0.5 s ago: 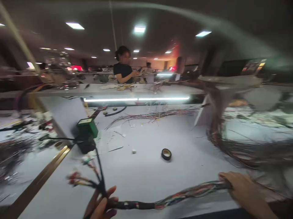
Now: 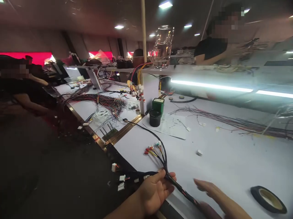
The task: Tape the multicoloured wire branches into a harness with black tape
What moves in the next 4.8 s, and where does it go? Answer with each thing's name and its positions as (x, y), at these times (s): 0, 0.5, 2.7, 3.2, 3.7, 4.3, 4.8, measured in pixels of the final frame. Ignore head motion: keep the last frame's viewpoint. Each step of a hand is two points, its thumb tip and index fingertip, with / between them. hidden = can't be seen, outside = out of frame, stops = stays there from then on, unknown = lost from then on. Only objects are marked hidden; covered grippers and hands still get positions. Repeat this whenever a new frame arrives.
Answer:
multicoloured wire harness with black taped branches: (176, 186) (161, 185) (170, 168) stops
left hand: (165, 170)/(168, 172) (150, 192)/(138, 162) (115, 136)/(114, 132) (120, 140)/(120, 140) (113, 135)/(113, 136) (111, 134)/(108, 133) (173, 162)/(176, 153)

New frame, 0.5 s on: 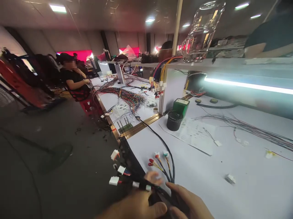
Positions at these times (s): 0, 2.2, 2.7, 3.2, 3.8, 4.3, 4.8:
multicoloured wire harness with black taped branches: (169, 198) (183, 182) (184, 181) (183, 181) (183, 181) (185, 182) (183, 180)
left hand: (155, 201)/(148, 162) (129, 130)/(128, 126) (133, 134)/(133, 135) (127, 128)/(127, 129) (126, 127)/(123, 125) (189, 177)/(195, 167) (200, 164)/(202, 156)

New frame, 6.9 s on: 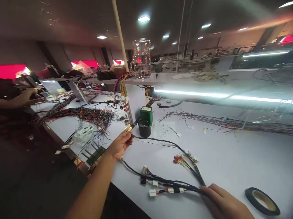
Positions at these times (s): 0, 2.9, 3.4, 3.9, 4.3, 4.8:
multicoloured wire harness with black taped branches: (204, 192) hidden hidden (208, 185) (197, 170) (195, 158)
right hand: (206, 198)/(201, 192) (151, 61)/(157, 68) unknown

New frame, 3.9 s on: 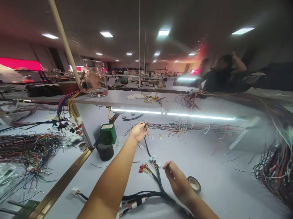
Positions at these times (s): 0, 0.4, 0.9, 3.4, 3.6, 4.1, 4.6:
multicoloured wire harness with black taped branches: (163, 194) (158, 179) (156, 168) (153, 158) (152, 156) (153, 166) (159, 195)
thin pointed tool with black handle: (167, 165) (169, 163) hidden hidden hidden (165, 126) (149, 130)
left hand: (145, 124)/(143, 122) (152, 117)/(153, 117) (152, 125)/(152, 125) (155, 126)/(156, 126) (155, 126)/(155, 126) (148, 126)/(149, 126) (123, 150)/(129, 153)

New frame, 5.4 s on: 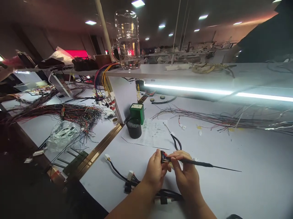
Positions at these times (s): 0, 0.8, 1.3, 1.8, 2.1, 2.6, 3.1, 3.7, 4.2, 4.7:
multicoloured wire harness with black taped branches: (174, 196) (171, 193) (173, 194) (174, 194) (176, 195) (177, 196) (199, 208) (192, 209) (179, 182) (180, 184)
black tape roll: (234, 217) (234, 217) (234, 217) (234, 217) (234, 217) (234, 217) (216, 184) (198, 151) (149, 68) (150, 65)
thin pointed tool with black handle: (201, 164) (197, 166) (197, 158) (197, 158) (197, 157) (189, 154) (213, 203) hidden hidden hidden
left hand: (160, 148)/(166, 157) (160, 151)/(166, 158) (162, 150)/(167, 158) (163, 150)/(168, 159) (160, 149)/(167, 157) (156, 148)/(165, 154) (153, 146)/(154, 154) (149, 146)/(151, 151) (146, 144)/(149, 150) (143, 143)/(151, 145)
right hand: (175, 159)/(176, 161) (172, 160)/(172, 161) (174, 158)/(176, 159) (175, 158)/(176, 161) (175, 158)/(177, 159) (181, 152)/(181, 152) (220, 216)/(218, 208) (204, 174)/(192, 155) (163, 39)/(150, 54) (189, 18)/(167, 47)

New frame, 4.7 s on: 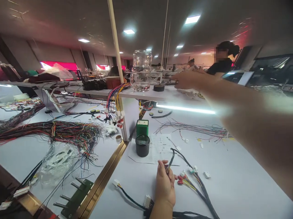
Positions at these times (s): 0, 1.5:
multicoloured wire harness with black taped branches: (208, 204) outside
left hand: (160, 161)/(167, 164) (121, 150)/(113, 151)
right hand: (195, 61)/(176, 76) outside

